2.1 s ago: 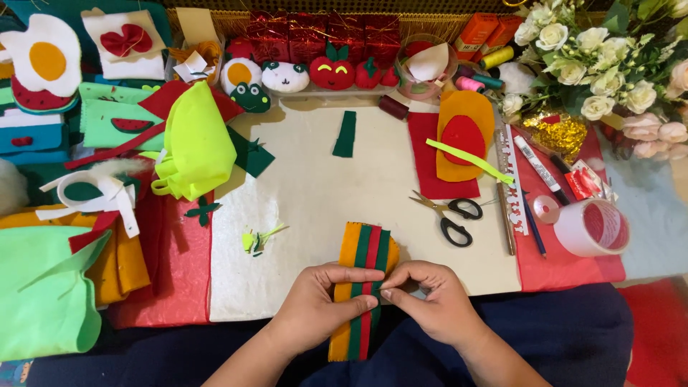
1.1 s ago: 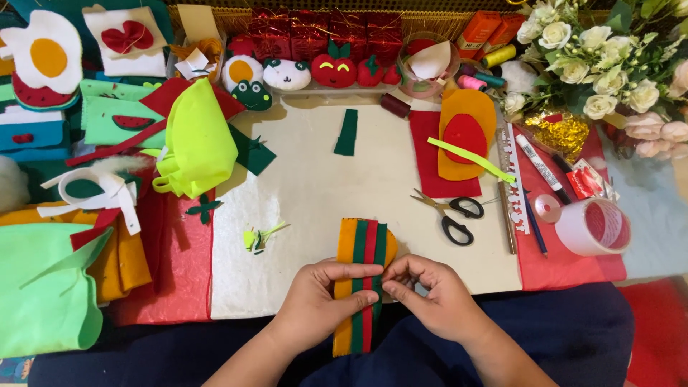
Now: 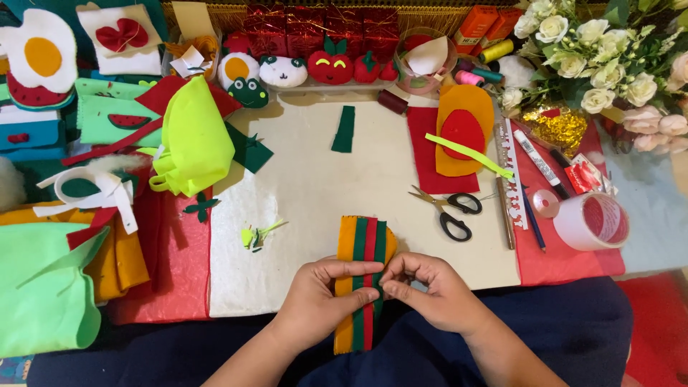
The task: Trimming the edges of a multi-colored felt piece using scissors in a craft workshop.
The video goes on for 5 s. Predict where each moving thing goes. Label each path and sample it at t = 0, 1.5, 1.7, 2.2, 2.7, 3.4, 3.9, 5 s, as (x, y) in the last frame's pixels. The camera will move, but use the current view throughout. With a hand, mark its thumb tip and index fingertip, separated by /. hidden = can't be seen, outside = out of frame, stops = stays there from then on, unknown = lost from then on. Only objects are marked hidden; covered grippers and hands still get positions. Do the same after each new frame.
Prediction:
orange felt piece with green and red stripes: (362, 284) (366, 285) (366, 285) (366, 283) (366, 280) (373, 237) (371, 237) (369, 232)
left hand: (378, 292)/(380, 265) (381, 293)/(383, 267) (382, 293)/(383, 266) (383, 294)/(385, 267) (382, 291)/(386, 265) (338, 239)/(308, 164) (308, 201)/(256, 150) (369, 274)/(377, 235)
right hand: (386, 283)/(385, 287) (387, 291)/(387, 289) (389, 289)/(388, 287) (390, 286)/(387, 287) (383, 283)/(387, 289) (403, 244)/(425, 233) (403, 246)/(401, 229) (395, 262)/(389, 218)

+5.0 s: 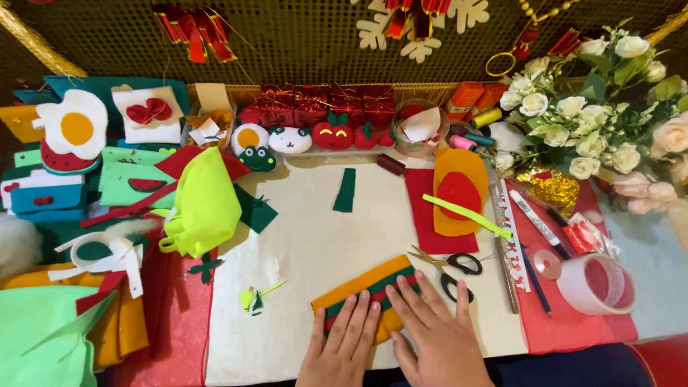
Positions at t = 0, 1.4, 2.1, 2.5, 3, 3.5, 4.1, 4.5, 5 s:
left hand: (370, 345)/(376, 304) (392, 376)/(372, 296) (396, 371)/(373, 296) (376, 316)/(375, 285) (383, 310)/(384, 302) (381, 310)/(386, 304) (381, 311)/(384, 300) (355, 328)/(349, 293) (337, 326)/(335, 311)
right hand: (395, 332)/(388, 286) (425, 287)/(421, 281) (408, 282)/(403, 288) (412, 283)/(404, 284) (425, 291)/(406, 285) (419, 305)/(409, 295) (425, 288)/(429, 291) (432, 286)/(436, 283) (415, 293)/(412, 283)

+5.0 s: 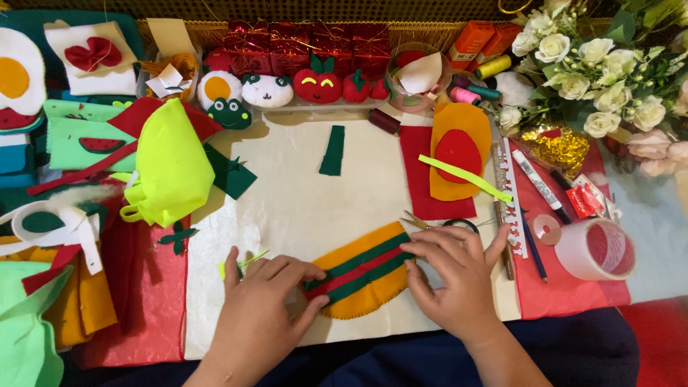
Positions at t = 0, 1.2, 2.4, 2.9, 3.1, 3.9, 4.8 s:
left hand: (322, 297)/(320, 282) (358, 282)/(355, 256) (355, 273)/(360, 265) (350, 269)/(359, 265) (354, 272)/(360, 269) (352, 287)/(368, 272) (347, 290)/(372, 269)
right hand: (407, 263)/(404, 252) (412, 254)/(416, 250) (409, 249)/(408, 247) (386, 281)/(379, 278) (382, 277)/(379, 274) (391, 266)/(382, 264) (409, 249)/(418, 248)

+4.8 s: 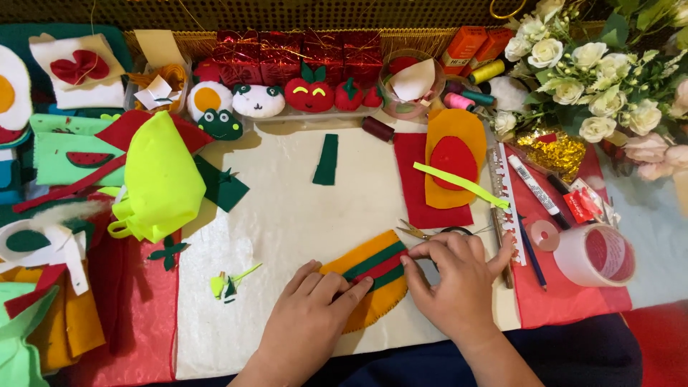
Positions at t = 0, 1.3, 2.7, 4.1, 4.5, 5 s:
orange felt piece with green and red stripes: (356, 282) (356, 282) (349, 302) stops
left hand: (344, 302)/(368, 279) (343, 299)/(367, 277) (337, 303)/(342, 257) (343, 304)/(352, 251) (342, 302)/(349, 245) (340, 299)/(343, 243)
right hand: (406, 258)/(415, 257) (410, 265)/(416, 265) (372, 295)/(362, 271) (377, 296)/(360, 241) stops

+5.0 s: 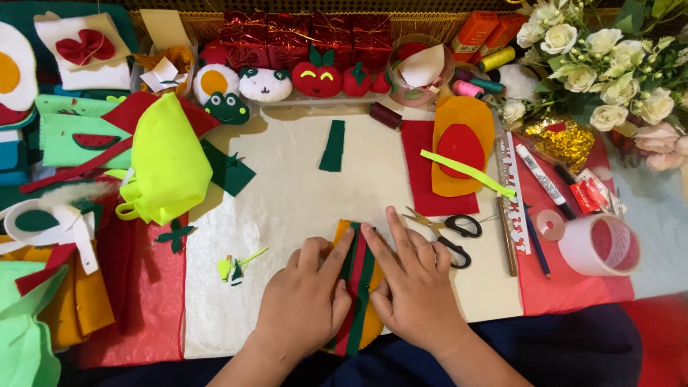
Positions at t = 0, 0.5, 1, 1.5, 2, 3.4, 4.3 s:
orange felt piece with green and red stripes: (356, 287) (354, 285) (355, 277) (336, 249) (337, 251) (340, 310) (332, 321)
left hand: (346, 284)/(350, 228) (359, 345)/(336, 229) (356, 317)/(383, 287) (373, 325)/(313, 241) (379, 326)/(302, 249) (342, 276)/(345, 270) (337, 278)/(339, 281)
right hand: (383, 284)/(366, 227) (364, 287)/(353, 246) (398, 278)/(394, 270) (365, 294)/(363, 233) (373, 284)/(370, 225) (370, 295)/(380, 254) (453, 263)/(462, 238)

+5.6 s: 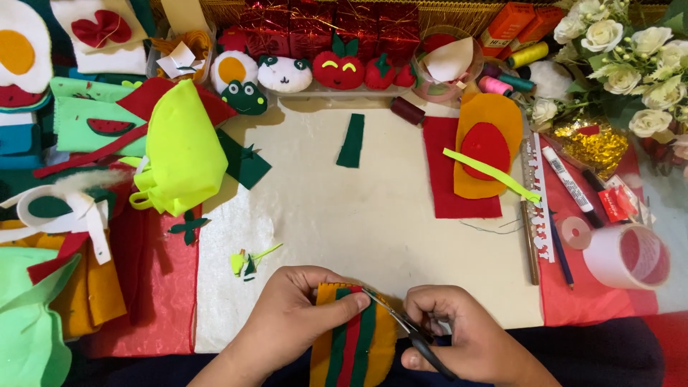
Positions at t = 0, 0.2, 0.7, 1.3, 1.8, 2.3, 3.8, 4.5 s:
orange felt piece with green and red stripes: (353, 338) (352, 338) (353, 339) (352, 343) (353, 347) (359, 330) (361, 256) (346, 333)
black-handled scissors: (413, 332) (413, 333) (411, 326) (411, 325) (415, 321) (432, 318) (435, 273) (417, 297)
left hand: (365, 298)/(372, 291) (366, 299)/(374, 290) (367, 299)/(372, 297) (370, 304)/(376, 298) (375, 310)/(382, 303) (366, 308)/(377, 302) (301, 228)/(304, 211) (376, 313)/(381, 298)
right hand: (393, 352)/(432, 336) (394, 353)/(433, 337) (393, 353)/(432, 331) (394, 353)/(434, 328) (404, 349)/(440, 325) (428, 356)/(457, 316) (402, 308)/(427, 252) (384, 330)/(413, 280)

